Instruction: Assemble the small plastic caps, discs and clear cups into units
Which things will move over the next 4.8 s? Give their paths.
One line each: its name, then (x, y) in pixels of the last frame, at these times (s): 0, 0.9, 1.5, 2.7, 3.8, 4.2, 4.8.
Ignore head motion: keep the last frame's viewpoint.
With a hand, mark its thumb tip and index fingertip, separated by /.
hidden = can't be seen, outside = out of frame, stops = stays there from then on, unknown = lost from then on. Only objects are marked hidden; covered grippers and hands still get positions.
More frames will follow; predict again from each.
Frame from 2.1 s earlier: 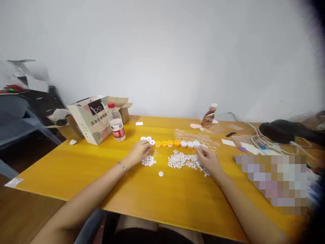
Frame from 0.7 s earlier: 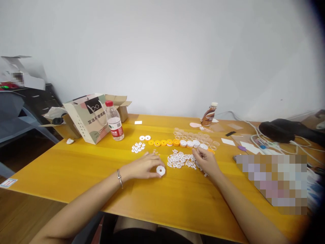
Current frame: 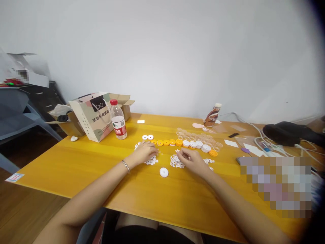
large white plastic cap: (164, 172) (163, 172) (165, 171) (165, 170) (166, 162) (167, 158) (166, 159)
left hand: (157, 154)/(156, 154) (161, 160)/(161, 161) (165, 170)/(164, 171) (165, 171)/(164, 170) (165, 163)/(164, 164) (155, 157)/(157, 156) (160, 159)/(161, 158)
right hand: (178, 153)/(184, 160) (166, 179)/(163, 167) (165, 175)/(165, 168) (165, 175)/(165, 167) (164, 167)/(166, 161) (167, 164)/(167, 156) (166, 164)/(167, 156)

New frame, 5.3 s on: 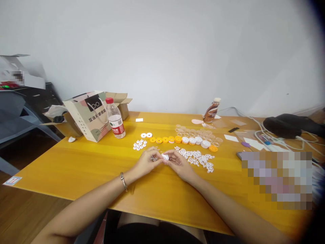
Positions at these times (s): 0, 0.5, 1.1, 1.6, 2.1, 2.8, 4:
left hand: (164, 159)/(162, 160) (147, 149)/(148, 150) (149, 156)/(150, 158) (149, 156)/(149, 158) (163, 159)/(165, 159) (163, 160)/(164, 161) (163, 154)/(162, 153)

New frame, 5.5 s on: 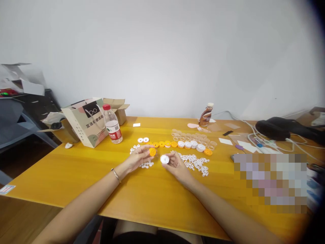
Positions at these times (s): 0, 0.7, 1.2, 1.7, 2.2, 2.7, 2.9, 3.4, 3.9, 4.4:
orange plastic cap: (152, 152) (163, 161) (162, 162) (160, 162) (161, 162) (161, 162) (160, 161) (158, 157) (161, 161) (161, 161)
left hand: (151, 151)/(154, 146) (163, 165)/(165, 156) (162, 166)/(163, 158) (162, 165)/(163, 160) (161, 166)/(163, 159) (162, 166)/(163, 160) (162, 165)/(163, 158) (159, 161)/(159, 153) (161, 165)/(162, 158) (161, 166)/(163, 158)
right hand: (163, 165)/(168, 157) (164, 165)/(166, 160) (162, 167)/(163, 161) (161, 168)/(161, 162) (161, 168)/(163, 161) (162, 168)/(161, 161) (162, 166)/(162, 160) stops

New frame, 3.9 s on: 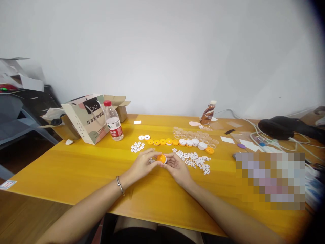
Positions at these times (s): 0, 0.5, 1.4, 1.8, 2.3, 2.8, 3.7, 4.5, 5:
large white plastic cap: (165, 159) (164, 160) (165, 161) (164, 158) (165, 156) (163, 160) (160, 165) (161, 158) (164, 155)
orange plastic cap: (161, 159) (161, 159) (162, 161) (158, 157) (156, 181) stops
left hand: (162, 163)/(162, 155) (162, 163)/(164, 155) (162, 165)/(163, 157) (158, 161)/(158, 153) (157, 189)/(162, 178) (159, 161)/(163, 159) (157, 163)/(158, 165) (157, 155)/(157, 155) (161, 161)/(163, 158)
right hand: (162, 164)/(163, 157) (163, 164)/(164, 156) (164, 165)/(162, 158) (162, 164)/(163, 156) (165, 161)/(164, 152) (163, 162)/(162, 155) (161, 168)/(163, 161) (166, 159)/(165, 156) (166, 157)/(166, 151)

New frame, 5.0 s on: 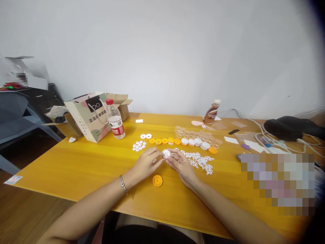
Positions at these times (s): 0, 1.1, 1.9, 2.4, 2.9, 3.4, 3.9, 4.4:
large white plastic cap: (166, 154) (169, 153) (166, 157) (165, 159) stops
orange plastic cap: (157, 180) (159, 173) (161, 157) (162, 159) (163, 160) (161, 158) (163, 160) (163, 161)
left hand: (163, 160)/(165, 157) (158, 180)/(164, 174) (160, 161)/(165, 153) (161, 162)/(164, 155) stops
right hand: (168, 157)/(168, 150) (170, 155)/(171, 149) (165, 161)/(164, 153) (164, 164)/(162, 155) (165, 164)/(162, 155) (166, 164)/(162, 154) (166, 164)/(161, 154) (165, 166)/(160, 156)

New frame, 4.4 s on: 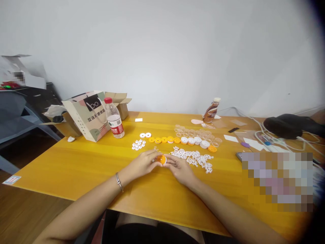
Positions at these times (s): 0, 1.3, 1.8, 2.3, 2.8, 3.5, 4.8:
large white plastic cap: (165, 160) (162, 166) (161, 167) (166, 155) (166, 153) (165, 156) (166, 158)
orange plastic cap: (162, 160) (157, 177) (157, 177) (157, 177) (157, 152) (161, 155) (162, 157)
left hand: (159, 163)/(163, 156) (160, 164)/(160, 164) (160, 162)/(161, 163) (163, 172)/(160, 164) (157, 155)/(159, 147) (163, 160)/(163, 153) (164, 162)/(164, 156)
right hand: (164, 165)/(160, 155) (162, 166)/(165, 162) (161, 168)/(164, 164) (167, 157)/(166, 151) (166, 158)/(166, 150) (164, 161)/(163, 154) (164, 162)/(161, 153)

